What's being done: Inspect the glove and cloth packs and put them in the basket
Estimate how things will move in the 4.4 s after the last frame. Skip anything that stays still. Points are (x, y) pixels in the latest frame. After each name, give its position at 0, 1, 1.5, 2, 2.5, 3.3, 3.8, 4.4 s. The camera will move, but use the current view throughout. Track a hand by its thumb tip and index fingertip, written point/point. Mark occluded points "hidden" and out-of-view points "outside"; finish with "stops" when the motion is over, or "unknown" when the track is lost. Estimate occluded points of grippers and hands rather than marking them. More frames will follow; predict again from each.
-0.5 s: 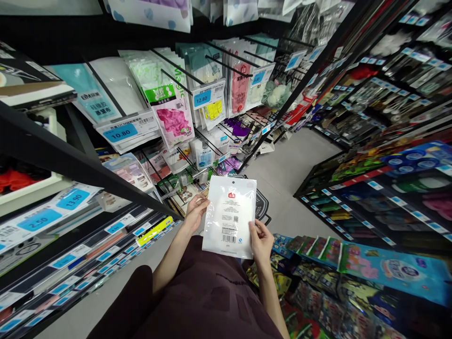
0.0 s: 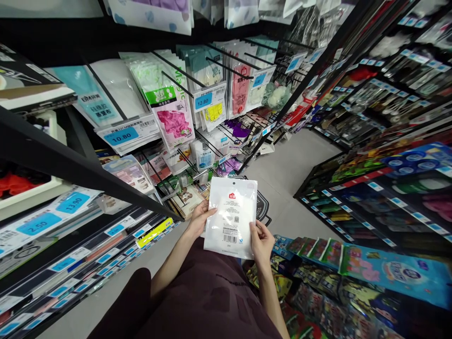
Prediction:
white disposable glove pack: (231, 218) (224, 218) (225, 225) (244, 225) (247, 221) (245, 222) (247, 223) (243, 224)
left hand: (216, 209)/(212, 203) (212, 206)/(211, 204) (237, 224)/(236, 223) (234, 217)/(234, 208) (231, 217)/(233, 212) (229, 218)/(231, 212) (231, 219)/(232, 214) (234, 225)/(234, 217)
right hand: (251, 225)/(253, 221) (246, 224)/(249, 215) (229, 240)/(228, 219) (262, 223)/(250, 214) (268, 221)/(260, 217) (265, 221)/(258, 218) (268, 224)/(260, 221) (264, 221)/(256, 218)

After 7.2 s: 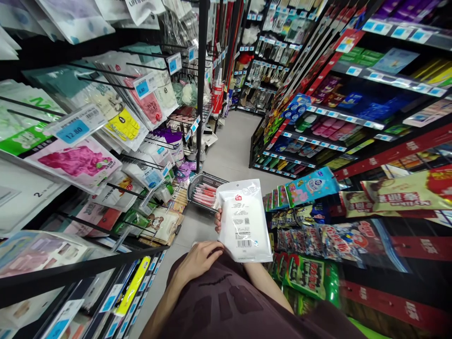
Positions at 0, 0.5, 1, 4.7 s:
white disposable glove pack: hidden hidden (222, 225) (155, 209)
left hand: (221, 252)/(227, 250) (221, 252)/(226, 251) (193, 234)/(201, 220) (141, 211)/(143, 214)

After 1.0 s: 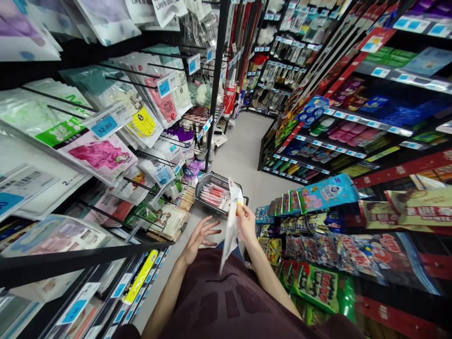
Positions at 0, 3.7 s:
white disposable glove pack: (232, 224) (166, 204)
left hand: (204, 230)/(211, 218) (153, 205)/(154, 208)
right hand: (239, 205)/(235, 204) (223, 234)/(224, 231)

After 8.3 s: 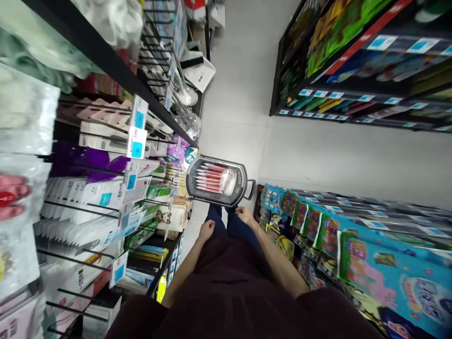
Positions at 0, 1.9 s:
left hand: (213, 225)/(216, 223) (220, 220)/(212, 210)
right hand: (238, 210)/(236, 209) (224, 192)/(223, 193)

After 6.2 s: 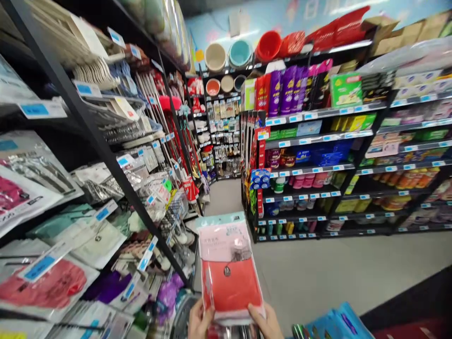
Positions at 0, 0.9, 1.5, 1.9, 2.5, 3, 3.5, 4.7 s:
red and pink cleaning cloth pack: hidden (240, 276) (239, 286) (237, 292) (243, 296) (237, 298) (240, 285) (237, 294)

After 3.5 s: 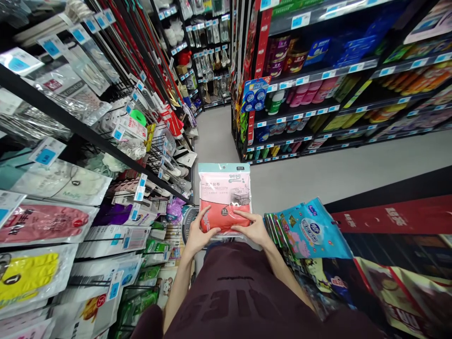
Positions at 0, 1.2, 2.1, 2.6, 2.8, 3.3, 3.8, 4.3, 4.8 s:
red and pink cleaning cloth pack: (225, 201) (222, 207) (224, 210) (221, 209) (221, 208) (220, 204) (223, 198) (222, 193) (225, 205)
left hand: (219, 228)/(210, 207) (220, 228)/(208, 205) (220, 234)/(212, 210) (215, 230)/(207, 209) (216, 228)/(208, 207) (218, 234)/(208, 206) (218, 223)/(209, 202) (217, 219)/(208, 201) (214, 226)/(213, 204)
right hand: (232, 227)/(232, 211) (232, 223)/(236, 200) (233, 214)/(241, 197) (229, 231)/(233, 200) (231, 232)/(232, 203) (232, 230)/(231, 208) (231, 223)/(232, 203) (232, 220)/(233, 201) (237, 227)/(233, 205)

